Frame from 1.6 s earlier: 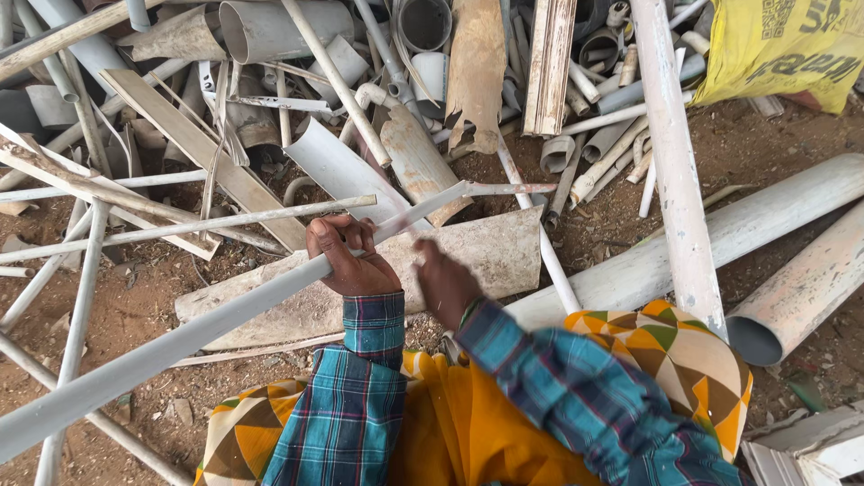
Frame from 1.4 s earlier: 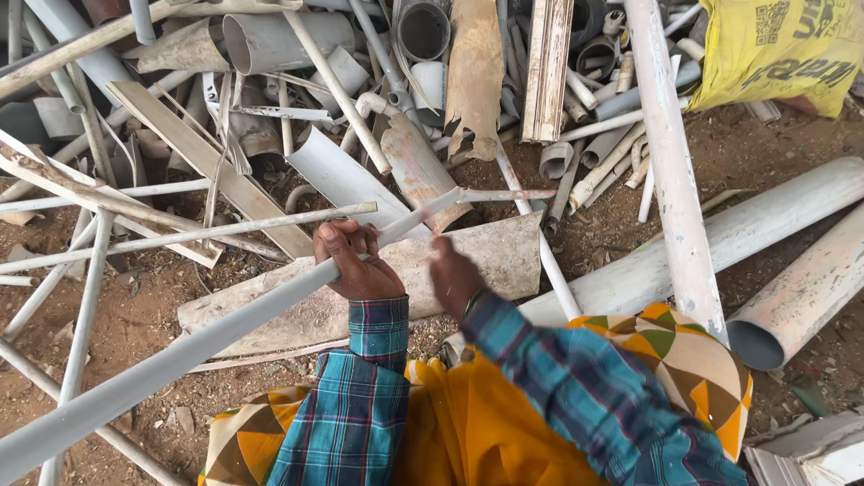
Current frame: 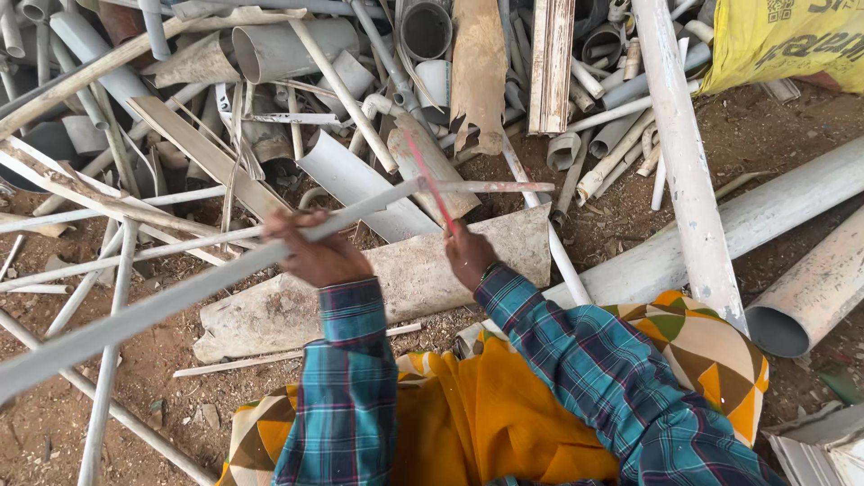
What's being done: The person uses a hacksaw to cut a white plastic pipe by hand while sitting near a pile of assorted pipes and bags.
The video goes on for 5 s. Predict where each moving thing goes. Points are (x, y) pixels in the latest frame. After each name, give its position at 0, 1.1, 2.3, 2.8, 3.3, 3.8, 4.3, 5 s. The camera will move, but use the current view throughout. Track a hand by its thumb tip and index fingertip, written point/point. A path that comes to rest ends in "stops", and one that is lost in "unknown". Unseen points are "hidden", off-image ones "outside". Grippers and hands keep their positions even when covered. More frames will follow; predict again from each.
red hacksaw blade tool: (431, 184) (479, 178) (419, 195) (411, 190) (432, 194) (395, 212) (395, 197) (410, 194)
long white plastic pipe with stained end: (243, 266) (255, 261) (273, 271) (294, 253) (288, 259) (284, 256) (258, 264) (260, 266)
left hand: (283, 227)/(292, 221) (269, 223)/(293, 213) (314, 219)/(339, 215) (293, 224)/(323, 218) (291, 230)/(316, 227) (294, 225)/(320, 224) (296, 231)/(326, 225) (322, 222)/(352, 223)
right hand: (443, 240)/(448, 233) (470, 223)/(473, 226) (433, 237)/(436, 232) (426, 243)/(426, 240) (439, 234)/(442, 235) (425, 256)/(426, 255) stops

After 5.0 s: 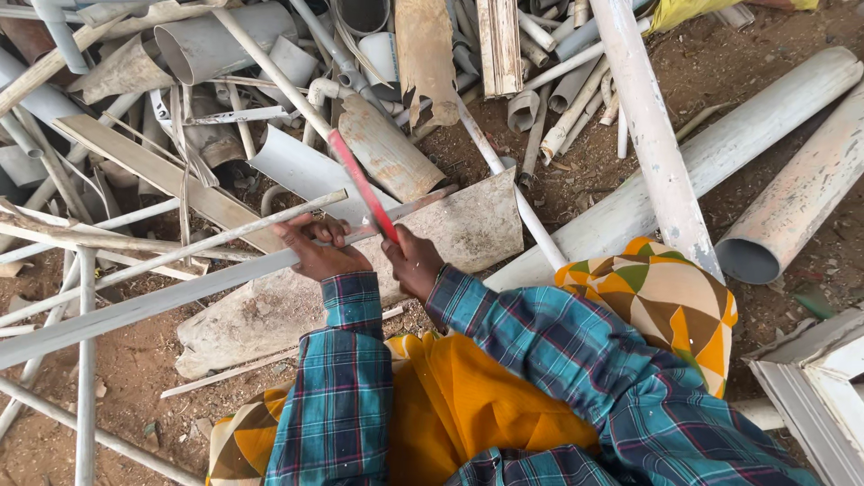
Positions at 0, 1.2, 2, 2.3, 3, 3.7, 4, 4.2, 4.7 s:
red hacksaw blade tool: (363, 186) (358, 191) (356, 201) (364, 198) (344, 208) (336, 209) (362, 175) (385, 161) (344, 184)
long white plastic pipe with stained end: (216, 282) (308, 257) (327, 253) (326, 254) (325, 247) (323, 248) (241, 272) (224, 291) (217, 285)
left hand: (273, 228)/(306, 225) (311, 222)/(279, 207) (258, 249)/(263, 237) (259, 246)/(265, 235) (250, 249)/(269, 234) (242, 246)/(270, 230) (239, 242)/(269, 225) (236, 249)/(268, 232) (236, 244)/(273, 225)
right hand: (382, 243)/(388, 243) (376, 248)/(385, 249) (371, 254)/(382, 252) (373, 251)/(382, 252) (372, 251)/(378, 249) (369, 261)/(375, 252) (389, 233)/(397, 232) (390, 222)/(394, 223) (377, 239)/(377, 229)

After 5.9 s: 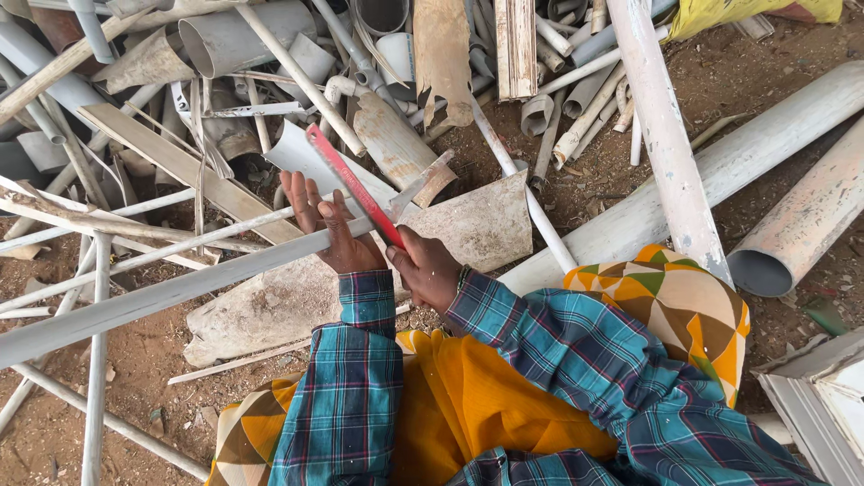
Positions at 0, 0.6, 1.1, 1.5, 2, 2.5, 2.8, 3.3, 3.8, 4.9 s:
red hacksaw blade tool: (355, 188) (344, 181) (352, 178) (377, 157) (342, 180) (371, 161) (388, 160) (351, 187) (345, 203) (355, 173)
long white plastic pipe with stained end: (229, 273) (229, 277) (231, 291) (228, 282) (228, 287) (225, 290) (226, 283) (234, 277) (227, 290) (234, 278)
left hand: (323, 205)/(296, 177) (333, 208)/(290, 171) (297, 214)/(285, 186) (301, 209)/(286, 180) (308, 208)/(294, 176) (289, 216)/(294, 185) (283, 226)/(298, 199) (282, 224)/(299, 206) (297, 213)/(281, 197) (348, 215)/(298, 192)
right hand: (391, 245)/(394, 242) (388, 247)/(387, 234) (390, 237)/(398, 229) (397, 230)/(402, 229) (384, 242)/(389, 234) (401, 225)/(400, 231) (407, 221)/(405, 226) (392, 242)/(397, 235) (393, 247)/(397, 245) (397, 235)/(404, 221)

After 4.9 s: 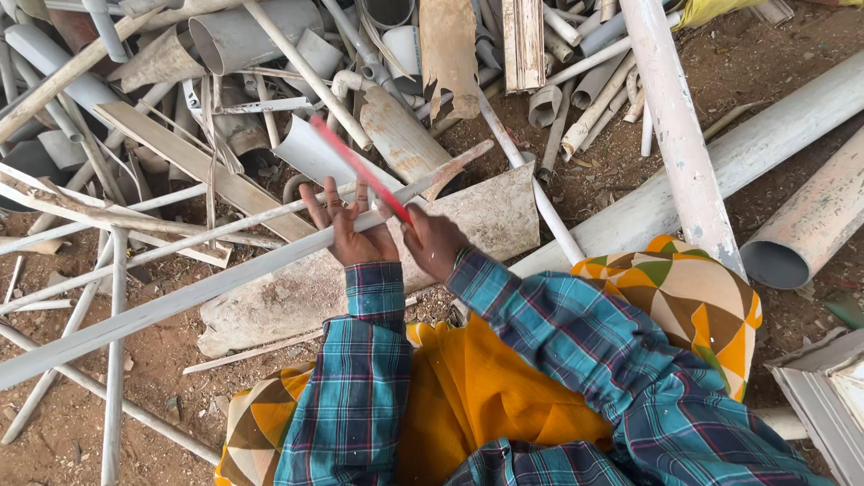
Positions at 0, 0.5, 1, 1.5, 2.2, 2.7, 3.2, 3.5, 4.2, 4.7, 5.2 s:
red hacksaw blade tool: (360, 169) (357, 183) (368, 171) (389, 153) (380, 147) (393, 115) (343, 174) (395, 173) (402, 164) (398, 170) (385, 193)
long white plastic pipe with stained end: (243, 273) (244, 270) (242, 268) (242, 283) (312, 255) (260, 261) (324, 226) (328, 220) (310, 234) (242, 293) (245, 296)
left hand: (353, 210)/(305, 189) (348, 209)/(305, 190) (355, 210)/(310, 182) (346, 212)/(309, 188) (286, 226)/(318, 182) (335, 193)/(367, 181) (309, 209)/(345, 185) (293, 216)/(329, 190) (289, 216)/(329, 192) (283, 211)/(318, 192) (264, 218)/(294, 195)
right hand: (402, 230)/(410, 217) (402, 237)/(407, 223) (408, 226)/(414, 217) (413, 216)/(420, 208) (410, 212)/(420, 206) (426, 186)/(432, 187) (404, 222)/(414, 222) (440, 218)/(433, 191) (447, 217)/(434, 180) (448, 219)/(437, 185) (438, 234)/(422, 198)

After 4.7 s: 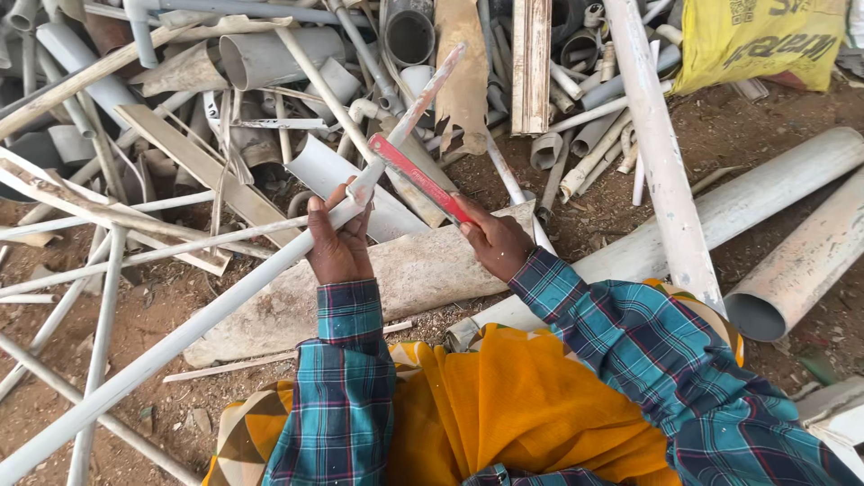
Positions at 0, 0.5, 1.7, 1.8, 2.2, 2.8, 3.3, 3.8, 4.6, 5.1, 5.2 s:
red hacksaw blade tool: (420, 180) (406, 200) (398, 204) (397, 205) (408, 187) (404, 181) (428, 144) (425, 150) (393, 167) (448, 140) (438, 147)
long white plastic pipe with stained end: (257, 281) (257, 285) (268, 275) (272, 271) (276, 271) (305, 261) (333, 253) (333, 266) (332, 277) stops
left hand: (308, 205)/(342, 191) (287, 210)/(317, 191) (294, 209)/(318, 192) (291, 207)/(328, 188) (291, 210)/(333, 190) (312, 209)/(364, 189) (344, 208)/(392, 195) (352, 210)/(394, 198) (374, 202)/(373, 196) (413, 208)/(386, 193) (413, 206)/(389, 192)
right hand: (462, 232)/(455, 198) (454, 244)/(441, 209) (463, 243)/(444, 205) (459, 245)/(441, 206) (462, 232)/(448, 196) (464, 224)/(457, 186) (468, 202)/(471, 164) (457, 210)/(459, 172) (442, 216)/(446, 178) (455, 200)/(460, 164) (455, 202)/(460, 166)

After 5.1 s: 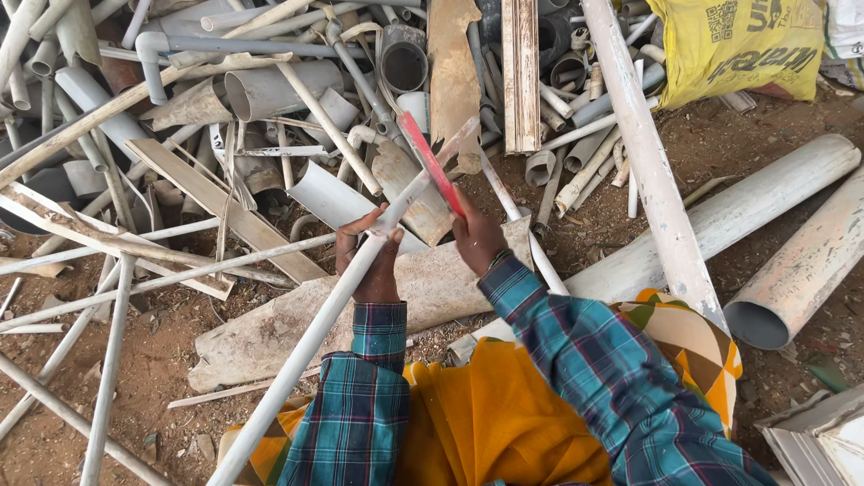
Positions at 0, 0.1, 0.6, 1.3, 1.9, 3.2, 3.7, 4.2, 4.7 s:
red hacksaw blade tool: (432, 165) (423, 172) (399, 173) (374, 194) (404, 190) (406, 179) (430, 176) (384, 192) (443, 158)
long white plastic pipe with stained end: (332, 305) (328, 303) (322, 297) (322, 292) (343, 311) (343, 306) (348, 312) (337, 303) (339, 290)
left hand: (399, 231)/(373, 218) (400, 229)/(376, 216) (400, 231)/(377, 218) (363, 225)/(366, 222) (387, 227)/(388, 229) (405, 228)/(409, 217) (398, 228)/(404, 218) (398, 229)/(408, 231) (398, 224)/(401, 209)
right hand: (443, 221)/(445, 187) (442, 223)/(445, 188) (439, 229)/(440, 193) (428, 239)/(429, 203) (434, 235)/(437, 202) (427, 232)/(436, 202) (440, 232)/(445, 201) (416, 247)/(415, 208) (458, 215)/(468, 177)

